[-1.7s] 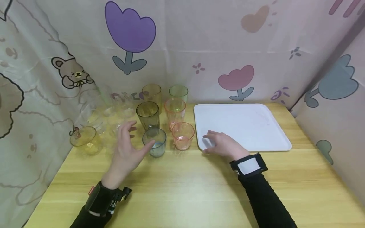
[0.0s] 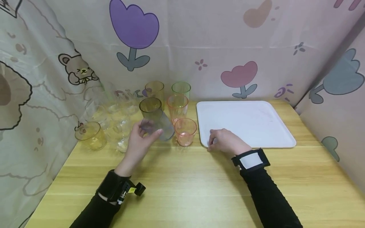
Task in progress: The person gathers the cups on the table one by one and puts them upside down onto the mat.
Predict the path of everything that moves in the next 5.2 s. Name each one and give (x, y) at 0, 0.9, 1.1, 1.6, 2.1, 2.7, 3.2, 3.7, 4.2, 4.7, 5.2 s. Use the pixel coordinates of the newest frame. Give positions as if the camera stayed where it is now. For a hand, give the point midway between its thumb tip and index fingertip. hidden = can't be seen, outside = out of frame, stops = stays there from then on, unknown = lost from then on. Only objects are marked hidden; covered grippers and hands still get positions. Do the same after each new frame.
short blue transparent cup: (159, 127) (183, 106) (189, 110) (194, 113) (203, 107) (234, 100) (250, 106) (269, 113) (283, 127) (281, 130) (280, 131)
left hand: (155, 127) (180, 104) (185, 107) (192, 112) (197, 117) (220, 138) (218, 146) stops
right hand: (213, 150) (212, 109) (208, 111) (203, 116) (215, 110) (247, 96) (257, 98) (279, 104) (296, 112) (294, 119) (293, 121)

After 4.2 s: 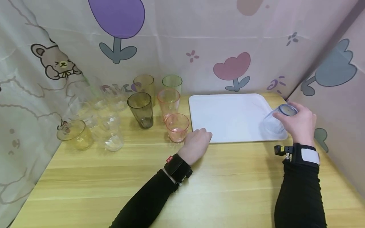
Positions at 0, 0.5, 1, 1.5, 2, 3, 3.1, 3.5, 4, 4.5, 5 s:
short blue transparent cup: (278, 122) (276, 125) (275, 127) (283, 131) stops
tall smoky gray cup: (141, 110) (141, 110) (141, 110) (141, 110) (141, 110) (141, 110) (140, 107) (140, 107) (140, 107) (132, 101) (130, 95)
left hand: (209, 143) (208, 143) (209, 143) (218, 133) (198, 111) (140, 102) (140, 103) (140, 106) (138, 105) (128, 98) (117, 93)
right hand: (289, 106) (287, 112) (286, 114) (272, 98) (234, 106) (202, 139) stops

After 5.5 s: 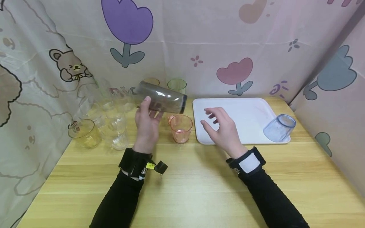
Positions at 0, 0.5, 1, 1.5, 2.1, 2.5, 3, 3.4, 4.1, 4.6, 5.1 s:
tall smoky gray cup: (161, 99) (186, 107) (195, 109) (206, 103) (223, 99) (238, 98) (250, 101) (254, 106) (259, 107) stops
left hand: (151, 97) (176, 105) (185, 106) (191, 109) (214, 131) (209, 142) stops
right hand: (206, 116) (204, 115) (208, 114) (223, 105) (244, 94) (256, 89) (264, 90) (271, 93) (278, 94) stops

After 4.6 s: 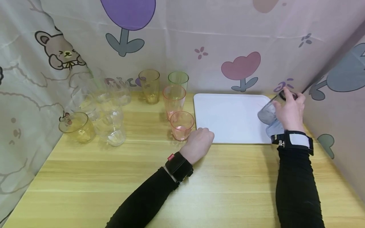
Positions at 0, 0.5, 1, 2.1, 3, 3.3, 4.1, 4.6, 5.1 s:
tall smoky gray cup: (272, 108) (272, 109) (286, 113) stops
short pink transparent cup: (182, 125) (182, 125) (182, 125) (182, 125) (184, 127) (183, 127) (184, 122) (189, 118) (189, 117)
left hand: (210, 142) (209, 143) (220, 132) (184, 120) (183, 125) (183, 124) (184, 121) (188, 118) (189, 116)
right hand: (288, 92) (289, 92) (273, 85) (207, 135) (206, 143) (206, 142) (210, 115) (207, 110) (200, 116)

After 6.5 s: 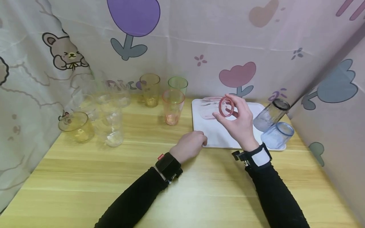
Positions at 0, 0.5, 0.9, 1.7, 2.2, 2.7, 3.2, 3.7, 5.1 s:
short pink transparent cup: (216, 108) (232, 101) (237, 104) (245, 106) (246, 106) (263, 105) stops
left hand: (205, 147) (204, 147) (205, 147) (204, 146) (204, 146) (205, 146) (206, 139) (190, 105) (174, 102)
right hand: (224, 104) (240, 97) (245, 97) (257, 100) (258, 98) (245, 89) (225, 109) (203, 135) (203, 146)

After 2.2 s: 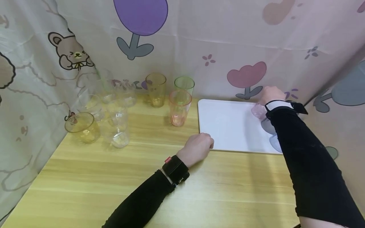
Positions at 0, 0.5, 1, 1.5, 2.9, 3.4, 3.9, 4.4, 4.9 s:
short pink transparent cup: (259, 110) (286, 114) stops
tall pink transparent cup: (180, 108) (180, 108) (180, 108) (180, 108) (181, 109) (182, 110) (186, 106) (195, 106) (200, 109)
left hand: (211, 149) (213, 149) (213, 142) (198, 107) (181, 103) (179, 100) (175, 97) (185, 99) (187, 100)
right hand: (268, 99) (255, 89) (234, 111) (211, 138) (210, 149) (209, 149) (208, 135) (212, 115) (210, 116)

